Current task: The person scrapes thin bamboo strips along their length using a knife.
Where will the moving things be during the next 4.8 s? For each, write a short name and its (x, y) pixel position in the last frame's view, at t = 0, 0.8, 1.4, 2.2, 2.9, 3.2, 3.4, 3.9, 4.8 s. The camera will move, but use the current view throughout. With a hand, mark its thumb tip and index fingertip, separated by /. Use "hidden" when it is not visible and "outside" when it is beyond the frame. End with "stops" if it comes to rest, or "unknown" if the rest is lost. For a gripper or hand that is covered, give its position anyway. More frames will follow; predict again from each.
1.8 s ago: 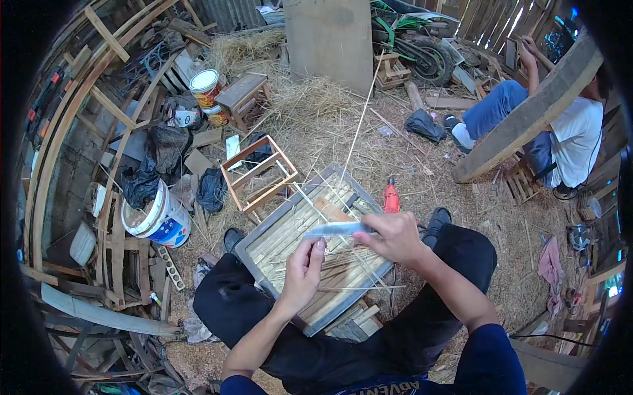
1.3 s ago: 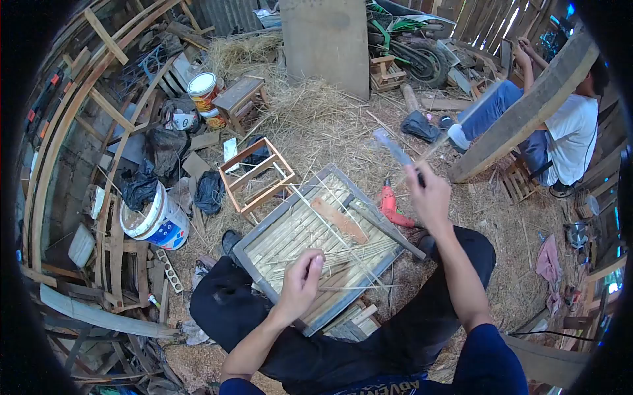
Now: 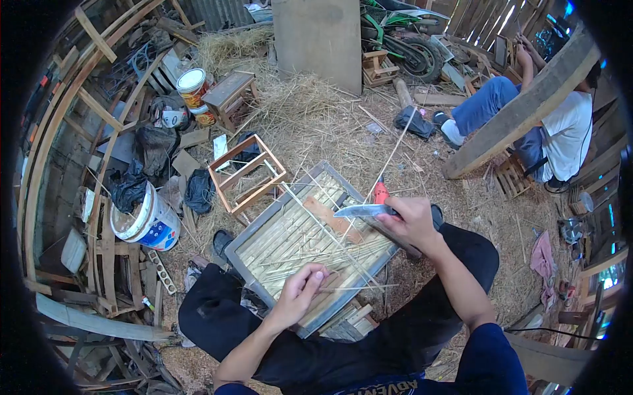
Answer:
knife with dark handle: (370, 210) (324, 240) (319, 249) (365, 212) (332, 233) (334, 226) (326, 239) (322, 247) (340, 231)
long thin bamboo strip: (376, 184) (281, 145) (349, 151) (352, 147) (288, 136) (279, 144) (323, 146) (349, 144) (328, 155)
left hand: (322, 273)/(328, 275) (290, 239)/(297, 238) (327, 251)/(327, 245) (318, 255)/(327, 252) (303, 238)/(307, 237) (294, 241)/(297, 239) (311, 248)/(310, 247) (322, 253)/(322, 248) (316, 249)/(323, 242)
right hand: (377, 218)/(387, 207) (334, 247)/(346, 234) (330, 255)/(341, 240) (374, 219)/(382, 208) (344, 239)/(356, 227) (349, 234)/(363, 224) (340, 246)/(354, 236) (335, 252)/(344, 238) (351, 239)/(364, 228)

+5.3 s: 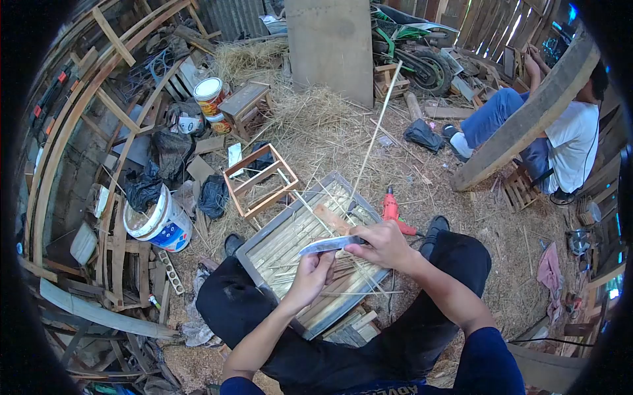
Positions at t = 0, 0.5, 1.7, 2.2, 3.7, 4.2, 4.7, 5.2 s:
knife with dark handle: (336, 243) (331, 245) (347, 225) (336, 241) (389, 183) (383, 186) (391, 181) (414, 159)
long thin bamboo strip: (363, 168) (374, 184) (340, 213) (353, 220) (337, 238) (354, 238) (345, 232) (331, 243)
left hand: (332, 249)/(337, 252) (336, 256)/(342, 253) (333, 245)/(341, 240) (342, 253)/(350, 254) (331, 239)/(353, 245) (357, 251)/(367, 251) (344, 244)/(349, 252) (332, 248)/(336, 257)
right hand: (346, 249)/(358, 240) (345, 251)/(357, 239) (360, 234)/(370, 221) (350, 249)/(355, 231) (397, 194)/(405, 192) (390, 200)/(401, 194) (398, 191)/(411, 186) (422, 173)/(428, 177)

